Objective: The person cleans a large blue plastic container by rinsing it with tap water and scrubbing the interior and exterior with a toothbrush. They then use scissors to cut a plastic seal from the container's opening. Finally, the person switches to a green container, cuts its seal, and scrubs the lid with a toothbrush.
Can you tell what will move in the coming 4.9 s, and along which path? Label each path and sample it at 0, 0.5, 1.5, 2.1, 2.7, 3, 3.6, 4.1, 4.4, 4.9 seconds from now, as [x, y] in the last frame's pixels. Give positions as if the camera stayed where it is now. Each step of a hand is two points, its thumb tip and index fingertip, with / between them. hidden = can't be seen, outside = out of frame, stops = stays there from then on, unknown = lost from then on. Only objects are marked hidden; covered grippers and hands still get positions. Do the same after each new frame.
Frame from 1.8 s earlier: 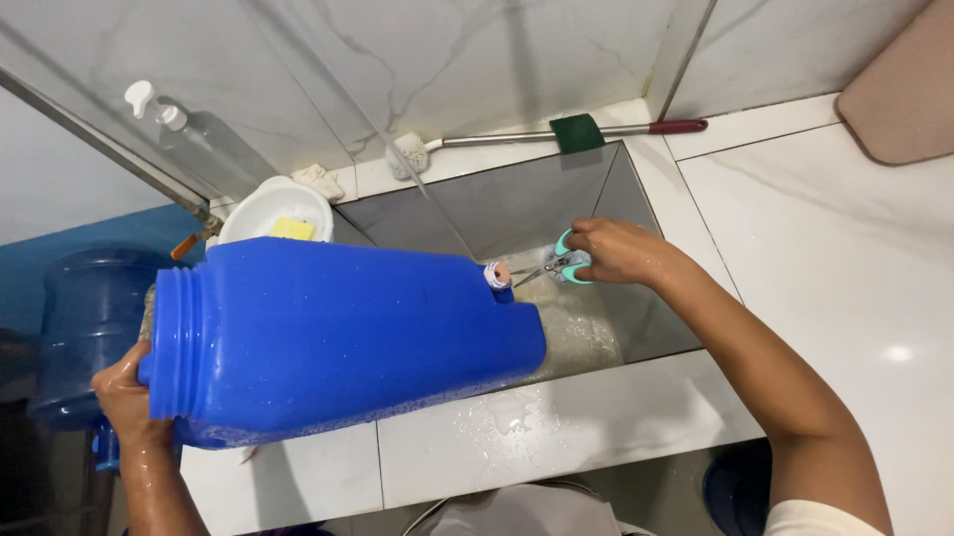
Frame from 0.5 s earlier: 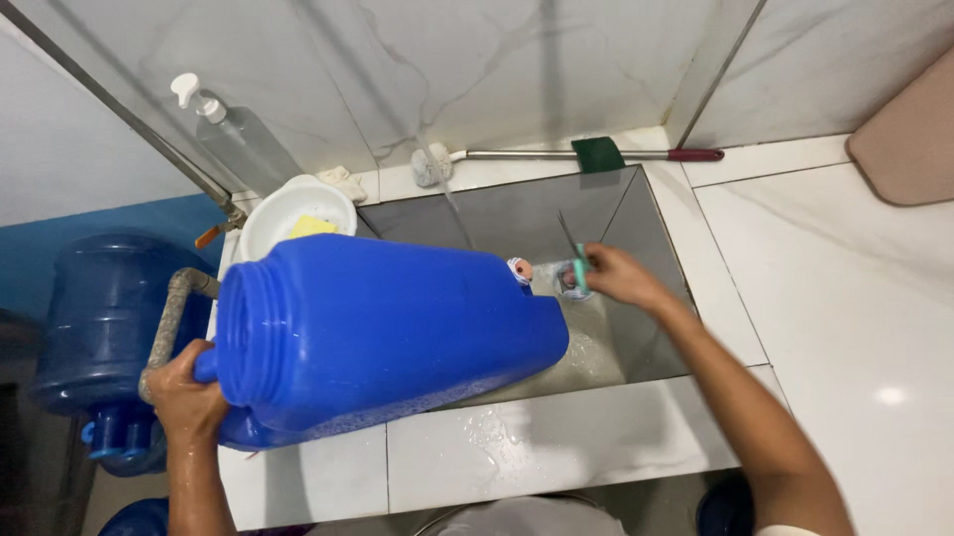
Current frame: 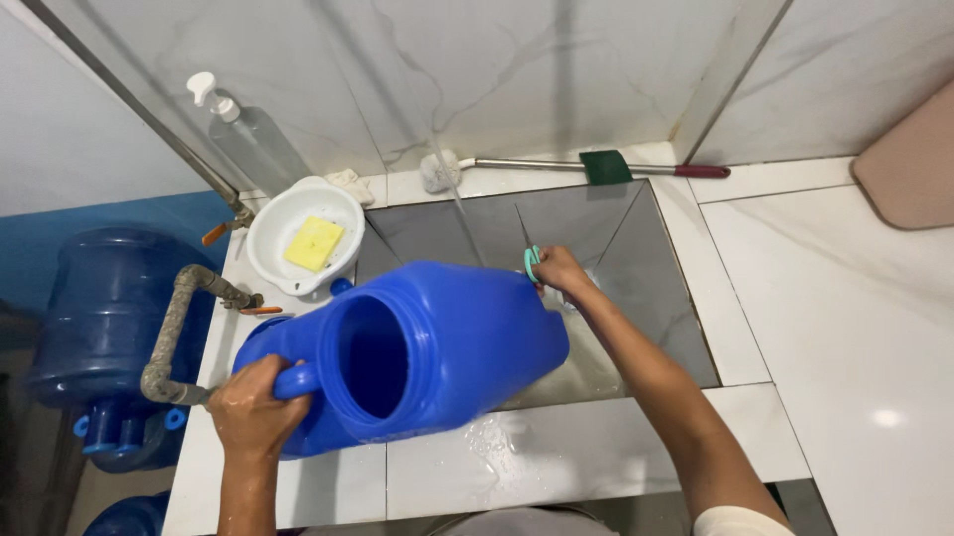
large blue plastic container: [417, 354] [342, 367] [501, 331] [501, 347] [435, 338] [363, 339] [359, 343] [326, 346] [320, 345] [316, 330]
teal-handled scissors: [531, 258] [630, 254] [710, 261] stops
red and white toothbrush: hidden hidden [303, 416] [415, 252] [501, 220] [529, 203] [542, 283] [548, 271] [537, 274] [522, 243]
left hand: [300, 364]/[284, 370] [210, 393]/[203, 381] [488, 339]/[480, 325] [482, 356]/[474, 344] [376, 346]/[361, 337] [196, 370]/[192, 366] [178, 348]/[193, 368] [164, 362]/[172, 376] [161, 366]/[165, 374] [168, 374]/[168, 373]
right hand: [532, 266]/[538, 270] [632, 260]/[653, 255] [409, 267]/[406, 265] [430, 259]/[424, 253] [493, 218]/[494, 226] [543, 214]/[533, 210] [575, 297]/[554, 270] [573, 294]/[551, 271] [563, 284]/[542, 264] [536, 274]/[527, 254]

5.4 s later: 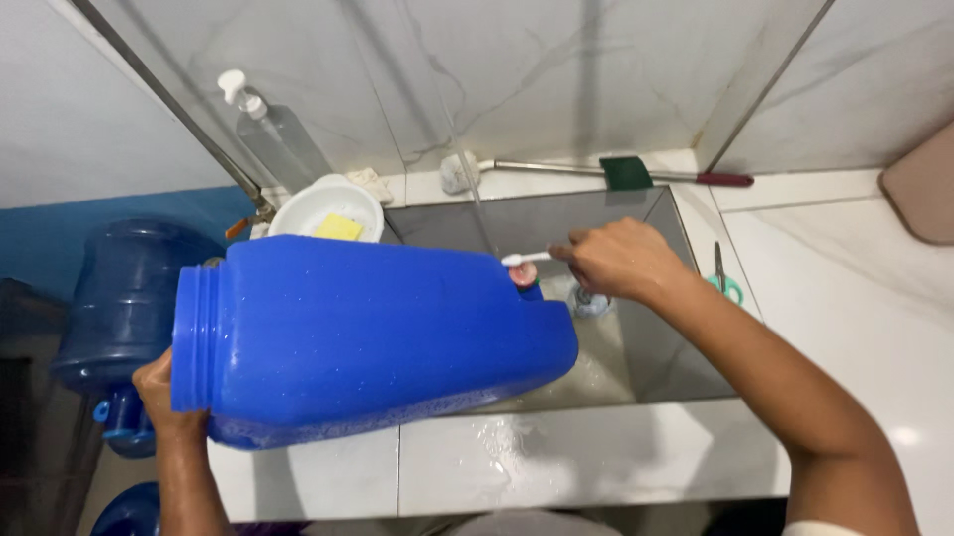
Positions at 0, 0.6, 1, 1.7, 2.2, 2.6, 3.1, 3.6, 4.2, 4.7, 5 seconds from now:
large blue plastic container: [373, 337] [351, 340] [342, 351] [345, 328] [387, 334] [392, 333] [388, 330] [517, 315] [613, 344] stops
red and white toothbrush: [544, 256] [541, 270] [561, 296] [526, 250] [728, 242] [736, 237] stops
left hand: [204, 341]/[213, 343] [191, 357]/[197, 365] [187, 355]/[192, 362] [195, 354]/[198, 361] [240, 356]/[235, 368] [272, 375]/[260, 371] [289, 387]/[276, 373] [490, 332]/[475, 317] [454, 287]/[452, 278] [415, 265]/[412, 259] [488, 217]/[490, 212]
right hand: [579, 271]/[551, 261] [574, 284]/[556, 270] [585, 308]/[566, 289] [548, 259]/[534, 251] [698, 232]/[705, 218] [455, 182]/[460, 187] [463, 174]/[463, 182] [461, 180]/[458, 184] [465, 181]/[461, 190] [468, 187]/[467, 194] [474, 195]/[472, 202]

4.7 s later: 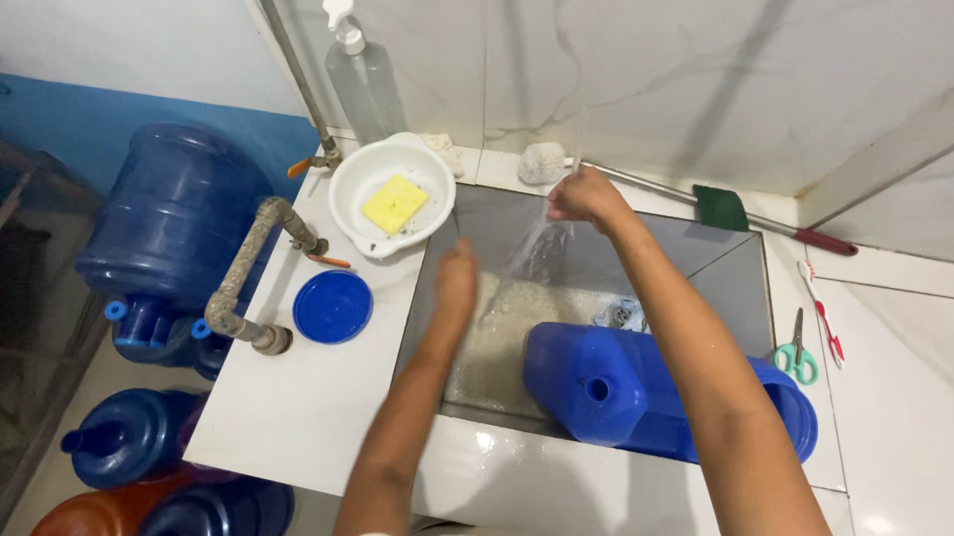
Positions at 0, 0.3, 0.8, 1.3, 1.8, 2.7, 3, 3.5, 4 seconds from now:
red and white toothbrush: [821, 311] [821, 311] [821, 311] [821, 311] [824, 294] [584, 283] [580, 248] [612, 235] [574, 245]
small blue screw cap: hidden hidden hidden hidden [562, 275] [559, 247] [542, 261] [522, 259] [556, 249]
left hand: [470, 252]/[468, 244] [559, 221]/[562, 216] [567, 213]/[574, 213] [562, 212]/[569, 215] [569, 254]/[570, 255] [547, 230]/[556, 247] [530, 233]/[541, 259] [519, 246]/[530, 248] [555, 224]/[556, 226]
right hand: [560, 188]/[556, 196] [565, 199]/[560, 205] [566, 203]/[567, 205] [558, 216]/[570, 205] [832, 309]/[840, 303] [605, 299]/[592, 281] [615, 269]/[594, 242] [604, 249]/[601, 254] [573, 232]/[573, 241]

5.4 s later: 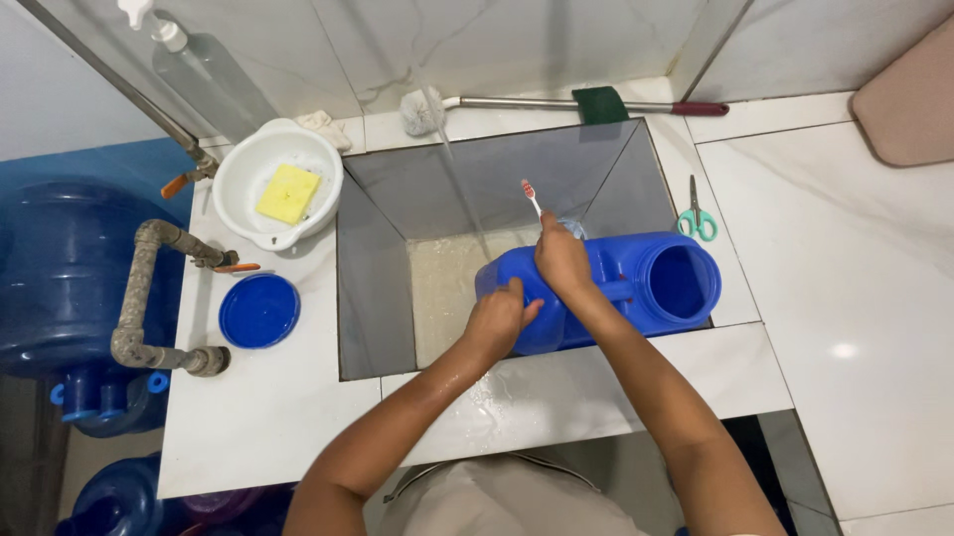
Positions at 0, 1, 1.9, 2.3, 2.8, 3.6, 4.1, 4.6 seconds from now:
red and white toothbrush: [540, 211] [537, 221] [485, 182] [498, 109] [510, 118] stops
wide round blue lid: [258, 310] [258, 310] [294, 320] [435, 227] [473, 212] [447, 177] [448, 164] [452, 143]
left hand: [540, 305]/[519, 296] [537, 318]/[516, 296] [335, 319]/[332, 312] [419, 206]/[427, 212] [462, 180]/[469, 184] [449, 212]/[451, 205] [458, 183]/[458, 181] [369, 158]/[355, 134]
right hand: [546, 232]/[548, 212] [544, 239]/[546, 224] [500, 193]/[495, 185] [514, 124]/[496, 111] [453, 156]/[450, 164] [443, 126]/[438, 139] [440, 119]/[437, 135] [460, 182]/[447, 174]

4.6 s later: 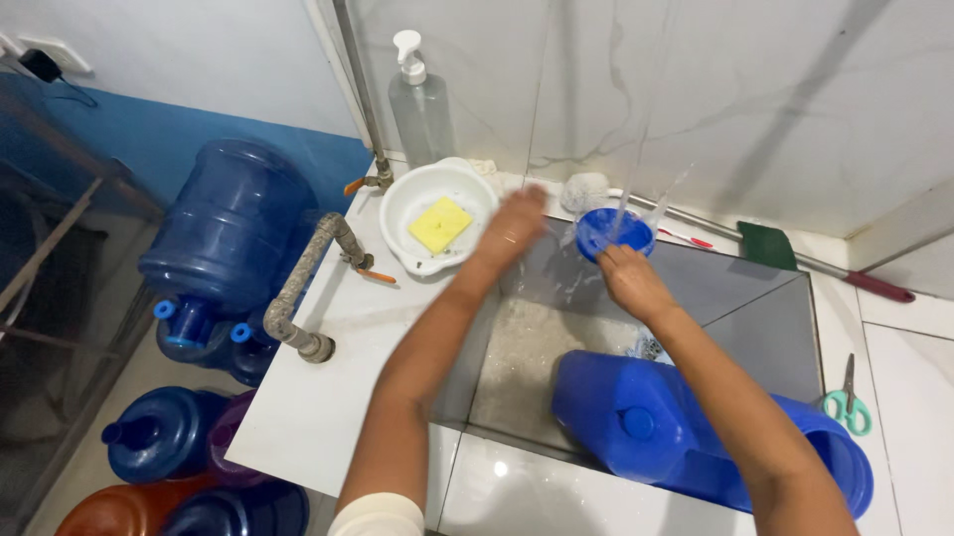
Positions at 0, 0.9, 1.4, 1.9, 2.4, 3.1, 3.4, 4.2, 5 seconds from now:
wide round blue lid: [614, 235] [615, 210] [613, 230] [605, 234] [579, 253] [610, 264] [593, 236] [613, 231] [591, 258]
left hand: [528, 220]/[525, 195] [541, 202]/[541, 197] [581, 208]/[588, 210] [574, 208]/[580, 211] [553, 227]/[562, 233] [586, 239]/[588, 246] [570, 277]/[577, 266] [586, 205]/[591, 210] [542, 228]/[578, 247]
right hand: [608, 274]/[598, 262] [598, 264]/[588, 244] [595, 266]/[624, 227] [576, 276]/[599, 229] [586, 236]/[589, 240] [601, 208]/[590, 217] [597, 200]/[593, 213] [590, 192]/[583, 192] [556, 259]/[563, 239]

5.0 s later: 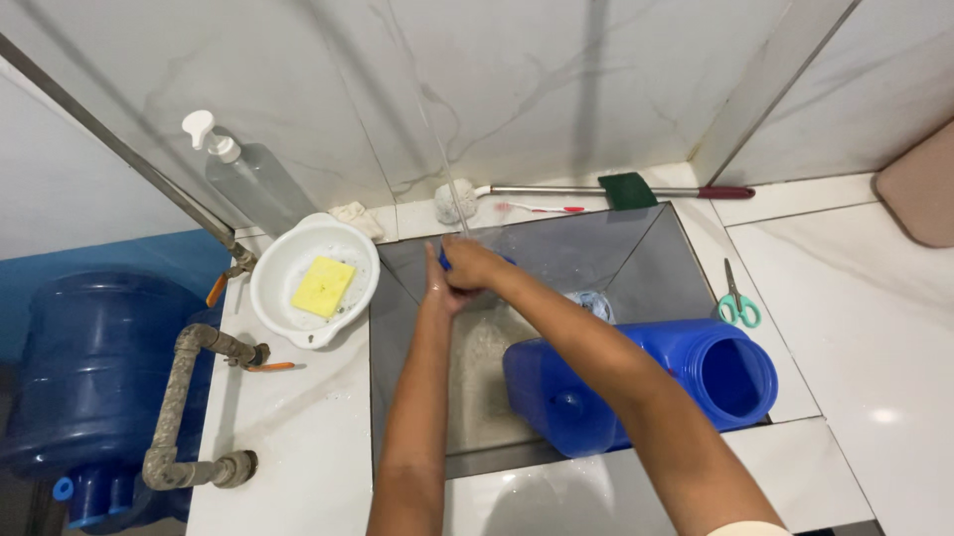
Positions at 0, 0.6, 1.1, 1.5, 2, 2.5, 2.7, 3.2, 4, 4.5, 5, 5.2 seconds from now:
large blue plastic container: [638, 386] [638, 386] [638, 386] [638, 386] [636, 377] [636, 371] [633, 369] [633, 376] [630, 381] [658, 321] outside outside
wide round blue lid: [474, 264] [502, 233] [469, 232] [472, 219] [658, 269] [722, 363] [726, 364] [720, 367] [712, 368] [840, 228] outside outside
left hand: [428, 248]/[469, 253] [472, 214]/[479, 214] [452, 256]/[465, 263] [536, 341]/[545, 331] [648, 395]/[652, 373] [645, 392]/[641, 373] [644, 394]/[638, 379] [640, 406]/[635, 382] [628, 396]/[621, 376] [658, 285]/[650, 232] outside outside
right hand: [450, 274]/[451, 251] [504, 267]/[518, 243] [480, 273]/[465, 262] [475, 250]/[458, 230] [687, 247]/[681, 237] [731, 360]/[728, 323] [688, 368]/[705, 325] [681, 379]/[692, 335] [694, 334]/[724, 322] [823, 401]/[873, 365] [836, 376]/[927, 370] outside

